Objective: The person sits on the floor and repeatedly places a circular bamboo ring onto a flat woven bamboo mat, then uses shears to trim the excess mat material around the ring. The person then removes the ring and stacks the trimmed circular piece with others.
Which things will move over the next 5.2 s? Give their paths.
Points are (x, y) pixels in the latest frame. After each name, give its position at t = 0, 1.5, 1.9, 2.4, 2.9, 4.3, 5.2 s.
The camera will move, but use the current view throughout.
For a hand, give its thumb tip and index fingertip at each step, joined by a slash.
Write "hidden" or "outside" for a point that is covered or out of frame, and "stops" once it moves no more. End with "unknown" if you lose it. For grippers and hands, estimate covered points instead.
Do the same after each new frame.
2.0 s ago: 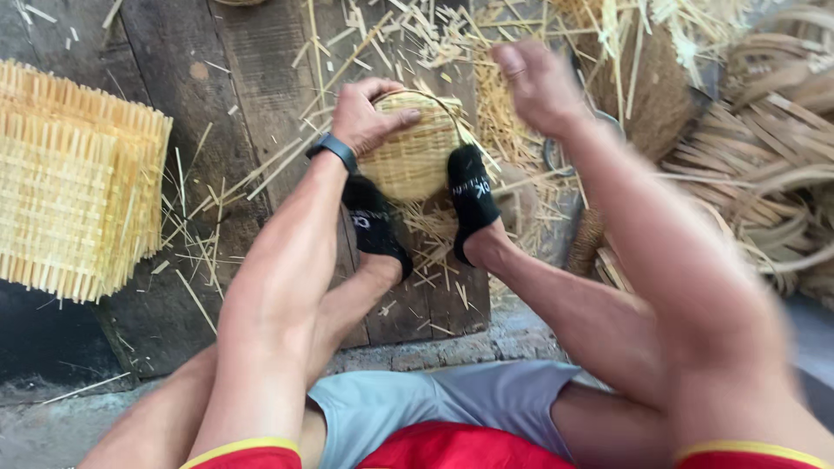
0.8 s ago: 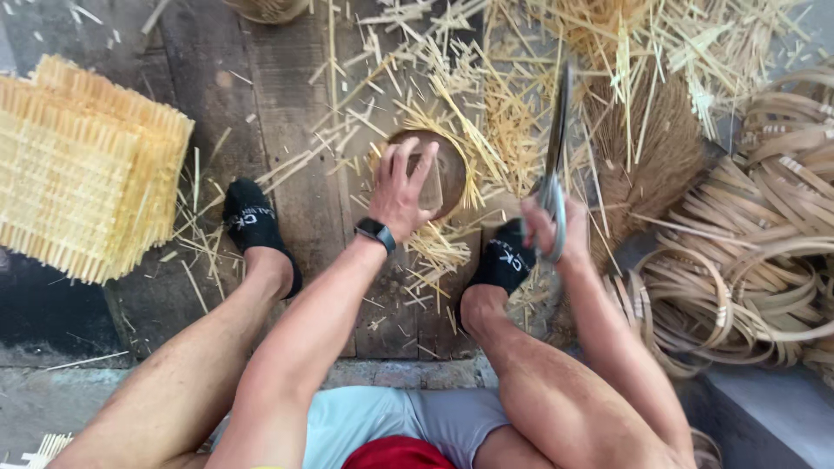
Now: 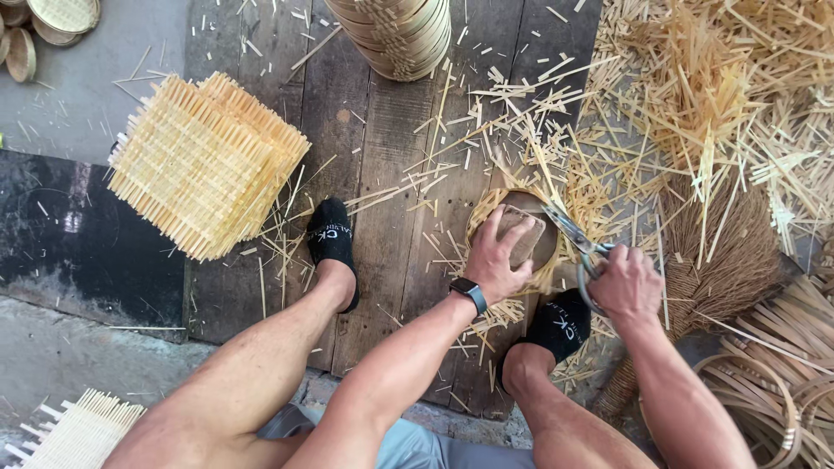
large metal shears: (582, 245) (579, 250) (573, 252) (568, 250) (573, 255) (568, 257) (564, 255)
round wooden mold with block handle: (520, 232) (513, 247) (513, 252) (512, 252) (511, 251) (500, 258) (505, 262)
round woven bamboo tray with rim: (517, 232) (513, 246) (512, 252) (510, 250) (509, 250) (500, 258) (504, 262)
left hand: (526, 264)/(530, 218) (529, 280)/(512, 215) (504, 288)/(530, 226) (523, 280)/(504, 217) (499, 281)/(523, 224) (482, 288)/(520, 253) (499, 292)/(515, 232)
right hand: (598, 265)/(622, 261) (590, 273)/(618, 263) (589, 277)/(616, 263) (576, 275)/(610, 262) (584, 269)/(609, 267) (591, 275)/(609, 264) (570, 280)/(603, 264)

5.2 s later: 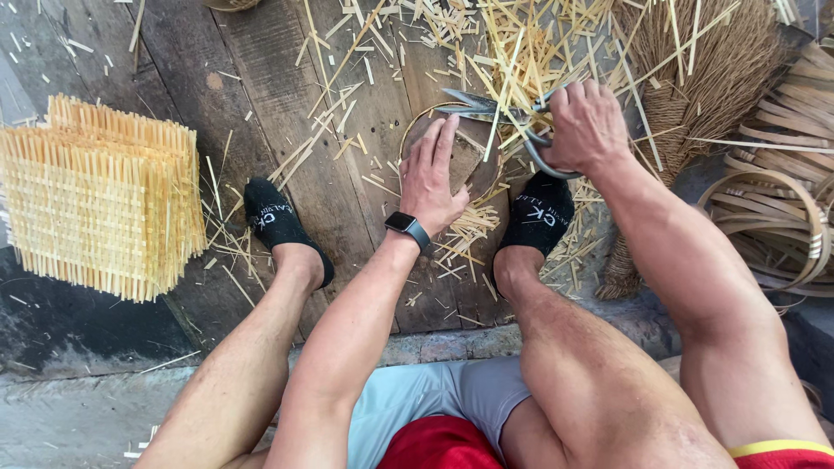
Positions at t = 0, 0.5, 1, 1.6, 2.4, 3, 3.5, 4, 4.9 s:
large metal shears: (519, 117) (531, 111) (554, 91) (608, 65) stops
round wooden mold with block handle: (453, 154) (452, 152) (453, 160) (471, 169) (464, 167) (451, 148) (487, 152) (514, 182) (516, 160)
round woven bamboo tray with rim: (452, 154) (450, 152) (451, 160) (470, 163) (464, 166) (452, 148) (469, 121) (404, 120) outside
left hand: (462, 188)/(448, 115) (463, 194)/(460, 121) (460, 181)/(433, 123) (462, 115)/(454, 110) (424, 163)/(416, 161) (434, 182)/(438, 180) (452, 145)/(445, 116) (351, 140)/(361, 130) outside
right hand: (540, 142)/(571, 108) (542, 139)/(583, 100) (572, 123)/(602, 112) (502, 148)/(508, 146) (506, 157)/(509, 154) (493, 163)/(493, 169) (473, 162)/(499, 134) (545, 189)/(515, 180) (550, 169)/(523, 159)

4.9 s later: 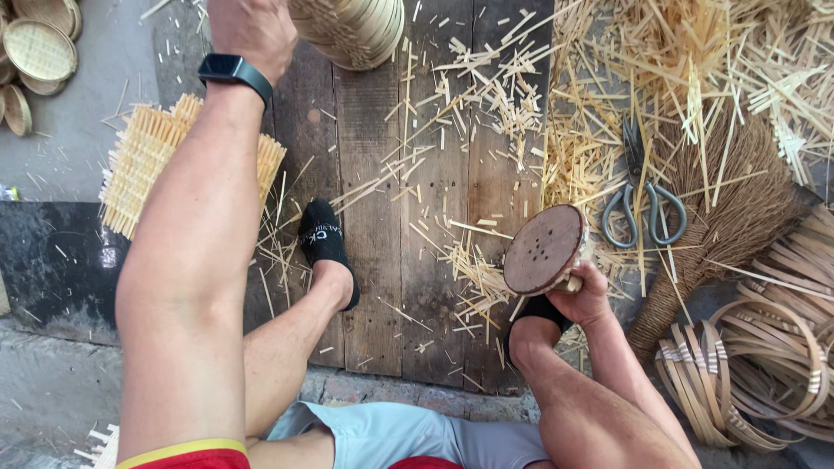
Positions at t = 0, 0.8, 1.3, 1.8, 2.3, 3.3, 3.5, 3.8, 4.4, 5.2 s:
round wooden mold with block handle: (546, 250) (510, 223) (477, 196) (477, 196) hidden hidden hidden hidden hidden hidden
woven bamboo mat: (182, 169) (182, 169) (155, 184) (138, 126) (467, 214) stops
bamboo ring: hidden hidden hidden hidden hidden hidden (776, 387) (785, 375) outside (537, 348)
left hand: outside/(280, 5) (468, 174)/(461, 163) (283, 179)/(225, 117) (137, 156)/(137, 151) (474, 275)/(488, 249) (396, 201)/(361, 177) (371, 189)/(341, 170) (376, 185)/(347, 164) (578, 296)/(587, 265) (484, 204)/(535, 274)
right hand: (576, 265)/(552, 251) (553, 216)/(517, 206) (533, 224)/(520, 229) (540, 225)/(527, 226) (523, 218)/(526, 211) (756, 332)/(786, 338) (807, 412)/outside outside outside (527, 299)/(507, 285)

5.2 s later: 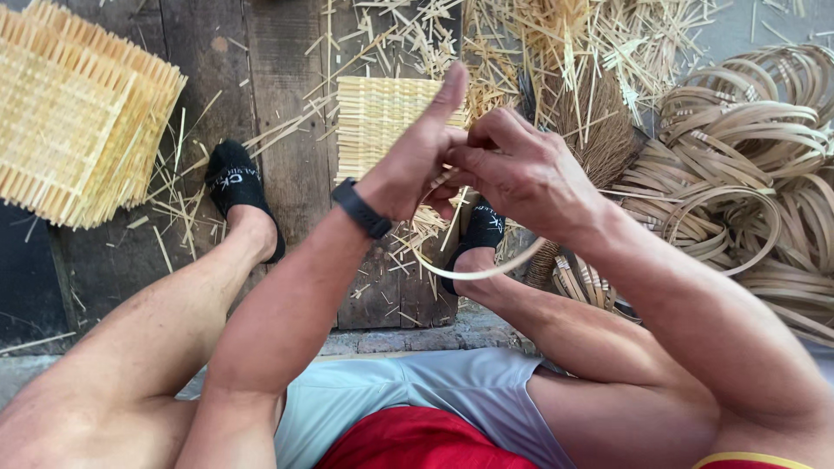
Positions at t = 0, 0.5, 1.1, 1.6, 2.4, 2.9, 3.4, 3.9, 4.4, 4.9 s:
woven bamboo mat: (391, 128) (391, 128) (391, 128) (391, 128) (391, 128) (391, 128) (391, 128) (391, 128) (416, 127) (404, 146)
bamboo ring: (480, 221) (478, 220) (438, 156) (414, 142) (399, 149) (397, 149) (399, 148) (402, 150) (411, 148) (405, 160)
left hand: (438, 79)/(473, 159) (410, 91)/(427, 160) (387, 93)/(391, 119) (359, 89)/(364, 109) (357, 143)/(348, 137) (355, 141)/(339, 133) (355, 141)/(347, 134) (363, 123)/(355, 114) (410, 102)/(407, 104) (405, 90)/(398, 114)
right hand: (472, 173)/(458, 157) (443, 158)/(436, 147) (501, 99)/(481, 126) (474, 122)/(470, 134) (447, 145)/(451, 138) (443, 145)/(449, 143) (446, 145)/(449, 142) (424, 145)/(446, 124) (377, 202)/(376, 148) (412, 104)/(418, 118)

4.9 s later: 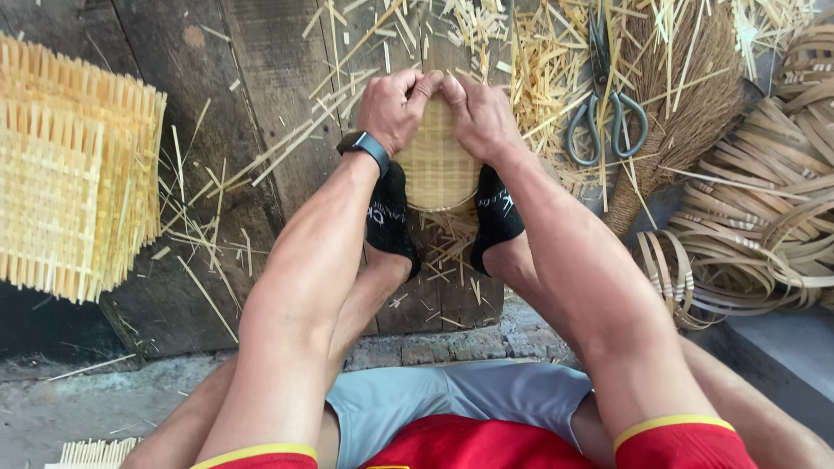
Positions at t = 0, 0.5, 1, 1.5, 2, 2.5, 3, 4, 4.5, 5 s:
large metal shears: (603, 95) (603, 95) (602, 91) (602, 126) (527, 131) (541, 132) (538, 133) (533, 131) stops
round wooden mold with block handle: hidden hidden (422, 146) (450, 134) (448, 139) (458, 147) (457, 150) (462, 162) (459, 155) (460, 163)
woven bamboo mat: (439, 150) (443, 171) (436, 156) (460, 137) (454, 141) (464, 149) (466, 153) (467, 163) (466, 157) (467, 164)
bamboo ring: (439, 151) (437, 158) (424, 147) (450, 134) (448, 139) (457, 145) (456, 148) (461, 161) (458, 153) (459, 161)
left hand: (435, 68)/(427, 94) (460, 123)/(443, 96) (413, 200)/(407, 187) (469, 163)/(452, 101) (488, 153)/(445, 106) (474, 184)/(480, 128) (488, 171)/(452, 114) (459, 205)/(498, 160) (488, 192)/(486, 135) (464, 207)/(486, 164)
right hand: (446, 84)/(453, 93) (604, 83)/(612, 86) (585, 147)/(616, 122) (573, 169)/(602, 154) (545, 154)/(570, 136) (554, 143)/(575, 134) (553, 145)/(573, 129) (539, 154)/(568, 126) stops

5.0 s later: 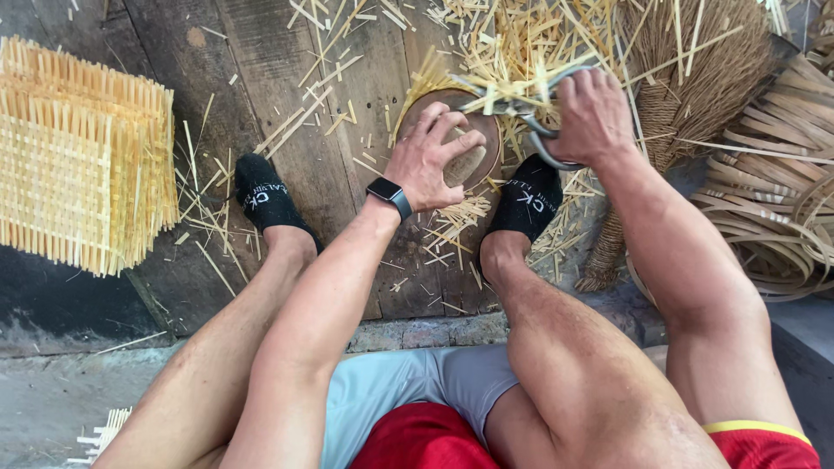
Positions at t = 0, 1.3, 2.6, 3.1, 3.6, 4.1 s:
large metal shears: (528, 108) (531, 115) (616, 71) stops
round wooden mold with block handle: (450, 139) (434, 139) (449, 158) (447, 154) (444, 123) (442, 126)
woven bamboo mat: (448, 137) (434, 138) (451, 152) (446, 152) (445, 128) (429, 114)
bamboo ring: (448, 138) (434, 138) (451, 152) (446, 152) (445, 128) (433, 118)
left hand: (457, 186)/(476, 139) (429, 178)/(469, 147) (454, 102)/(446, 95) (405, 147)/(397, 140) (420, 161)/(426, 156) (413, 158)/(412, 143)
right hand: (542, 128)/(573, 93) (555, 131)/(577, 117) (484, 141)/(492, 139) (491, 151)/(501, 152) (490, 152)/(490, 156) (493, 138)/(498, 129)

